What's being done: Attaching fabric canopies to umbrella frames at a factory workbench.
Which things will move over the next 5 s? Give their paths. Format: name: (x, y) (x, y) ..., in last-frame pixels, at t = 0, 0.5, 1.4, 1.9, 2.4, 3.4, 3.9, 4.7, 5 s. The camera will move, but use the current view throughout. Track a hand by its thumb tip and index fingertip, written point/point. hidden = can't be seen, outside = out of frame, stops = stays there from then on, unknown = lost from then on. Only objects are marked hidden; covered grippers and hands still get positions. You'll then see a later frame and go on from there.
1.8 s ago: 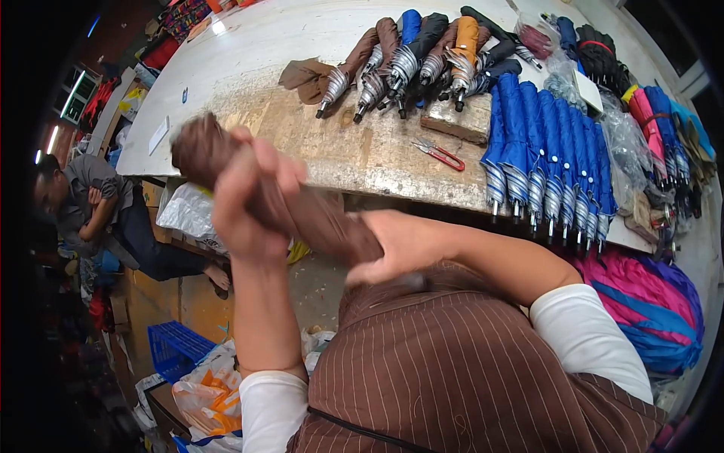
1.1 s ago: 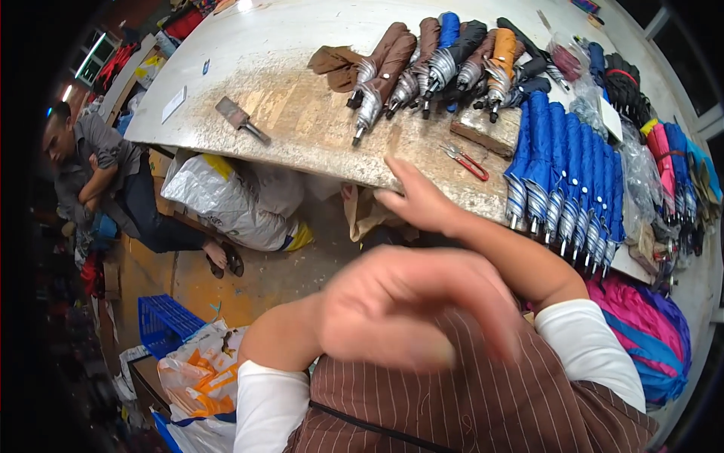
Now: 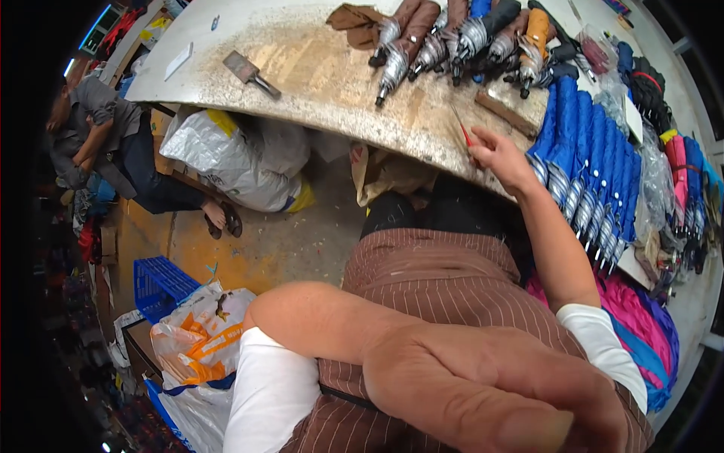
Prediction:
red thread snips: (465, 134) (441, 162) (439, 159) (438, 157) (427, 81) hidden hidden hidden hidden
left hand: (562, 448)/outside outside unknown
right hand: (473, 148)/(471, 133) (454, 176)/(449, 159) (455, 172)/(449, 158) (449, 174)/(444, 158) (424, 90)/(420, 82) (425, 158)/(428, 127) (425, 153)/(428, 126) unknown

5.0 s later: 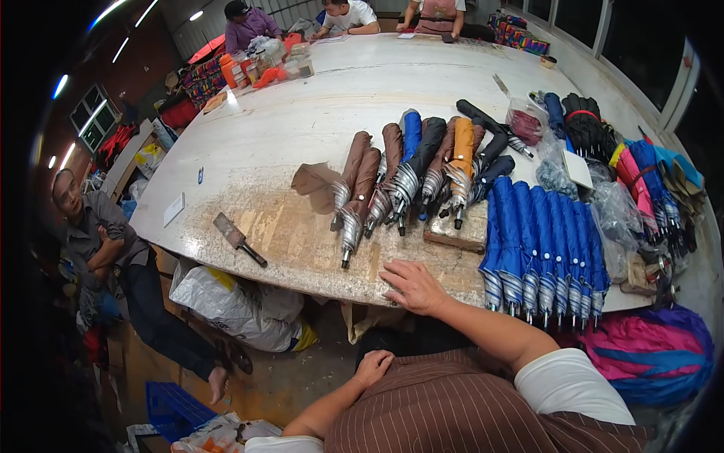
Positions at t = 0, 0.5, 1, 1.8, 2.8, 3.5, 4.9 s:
left hand: (391, 357)/(391, 356) (388, 360)/(389, 357) (419, 359)/(426, 344) (392, 359)/(375, 336) (383, 352)/(375, 333) (386, 348)/(376, 331) (389, 346)/(379, 329)

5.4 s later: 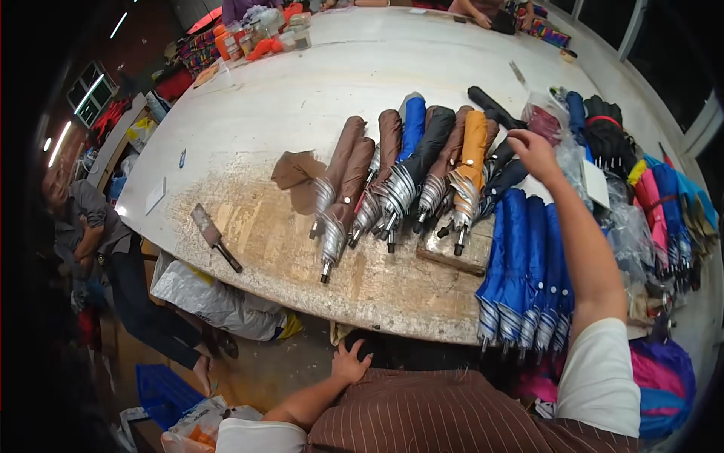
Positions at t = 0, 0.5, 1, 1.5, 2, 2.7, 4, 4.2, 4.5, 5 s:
red thread snips: hidden (361, 197) (361, 197) (361, 197) (361, 197) (361, 197) (361, 197) (400, 238) stops
black folded umbrella: (498, 111) (509, 114) (509, 101) (379, 123) (364, 165) (346, 164) stops
left hand: (372, 356)/(361, 338) (370, 364)/(360, 352) (373, 354)/(361, 340) (373, 353)/(362, 335) (370, 350)/(358, 332) (370, 349)/(359, 331) unknown
right hand: (515, 143)/(515, 135) (533, 149)/(544, 138) (528, 125)/(531, 130) (391, 136)/(385, 153) (343, 197)/(338, 211) (351, 202)/(355, 184) (397, 273)/(407, 259) (379, 282)/(380, 256) (381, 282)/(381, 258) (394, 287)/(388, 269)

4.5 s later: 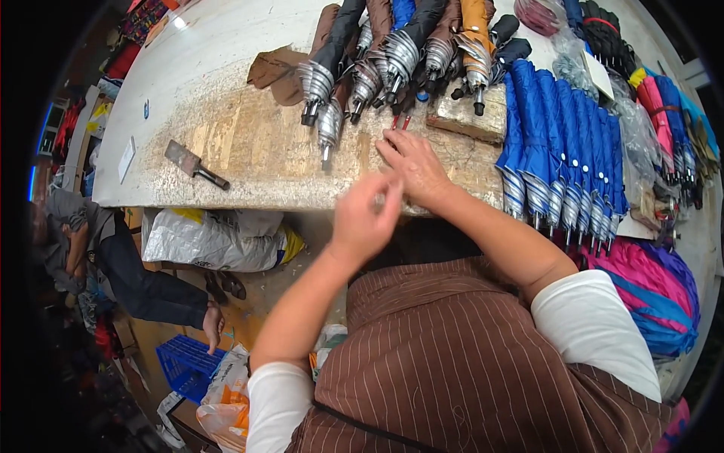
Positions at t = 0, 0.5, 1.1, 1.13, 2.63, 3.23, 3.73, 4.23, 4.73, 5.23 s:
dark grey folded umbrella: (409, 41) (400, 40) (401, 20) (401, 21) (370, 19) (408, 1) outside stops
orange folded umbrella: hidden hidden (409, 63) (409, 63) (405, 48) (408, 46) (413, 69) (426, 37) (417, 73) (442, 69)
brown folded umbrella: (372, 62) (372, 62) (372, 62) (372, 62) hidden hidden (367, 37) (368, 40) (370, 42) (385, 54)
brown folded umbrella: (442, 43) (442, 43) (460, 32) (459, 33) (461, 40) (466, 41) (461, 36) (467, 26) (451, 34) (446, 30)
left hand: (395, 188)/(394, 176) (400, 88)/(385, 93) (396, 57)/(388, 72) (397, 57)/(389, 72) (390, 34)/(383, 53) (390, 33)/(384, 49) (396, 63)/(390, 77) (396, 17)/(396, 30) (400, 78)/(397, 92) (413, 104)/(409, 113)
right hand: (387, 168)/(383, 140) (402, 171)/(393, 151) (387, 156)/(388, 155) (390, 151)/(390, 150) (396, 118)/(393, 115) (398, 101)/(393, 95) (384, 95)/(385, 88) (395, 72)/(401, 64) (389, 119)/(387, 118) (394, 131)/(391, 124)

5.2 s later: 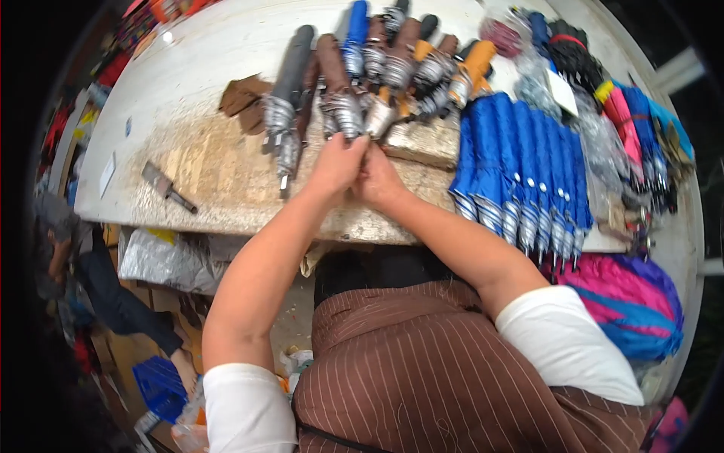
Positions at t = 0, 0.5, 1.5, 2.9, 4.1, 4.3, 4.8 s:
brown folded umbrella: (338, 88) (311, 108) stops
left hand: (358, 137)/(355, 146) (362, 161)/(365, 147) unknown
right hand: (344, 164)/(342, 157) (339, 174)/(340, 170) (346, 176)/(335, 158) (350, 186)/(338, 178) (350, 153)/(340, 138) (343, 157)/(334, 141) (338, 172)/(333, 155)

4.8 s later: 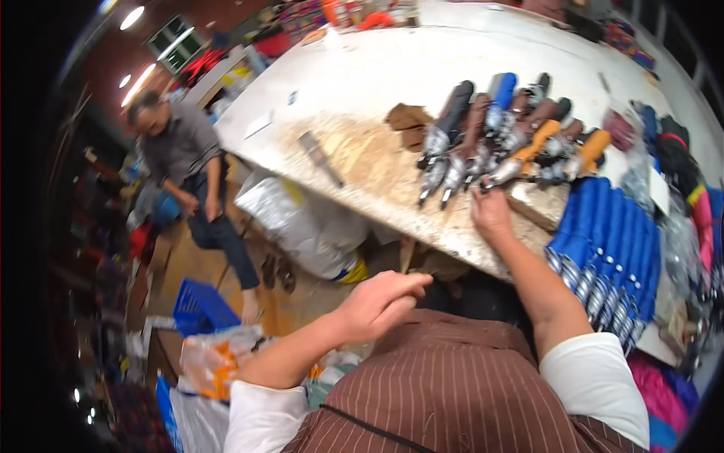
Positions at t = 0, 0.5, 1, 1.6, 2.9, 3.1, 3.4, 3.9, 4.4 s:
left hand: (409, 312)/(423, 288) (430, 312)/(428, 289) (433, 309)/(431, 288) (429, 303)/(424, 287) (427, 328)/(432, 320) (412, 330)/(433, 320) (396, 331)/(428, 324) stops
right hand: (476, 202)/(477, 188) (474, 201)/(478, 189) (479, 200)/(483, 189) (491, 193)/(490, 180) (483, 192)/(484, 189) (480, 200)/(481, 187) stops

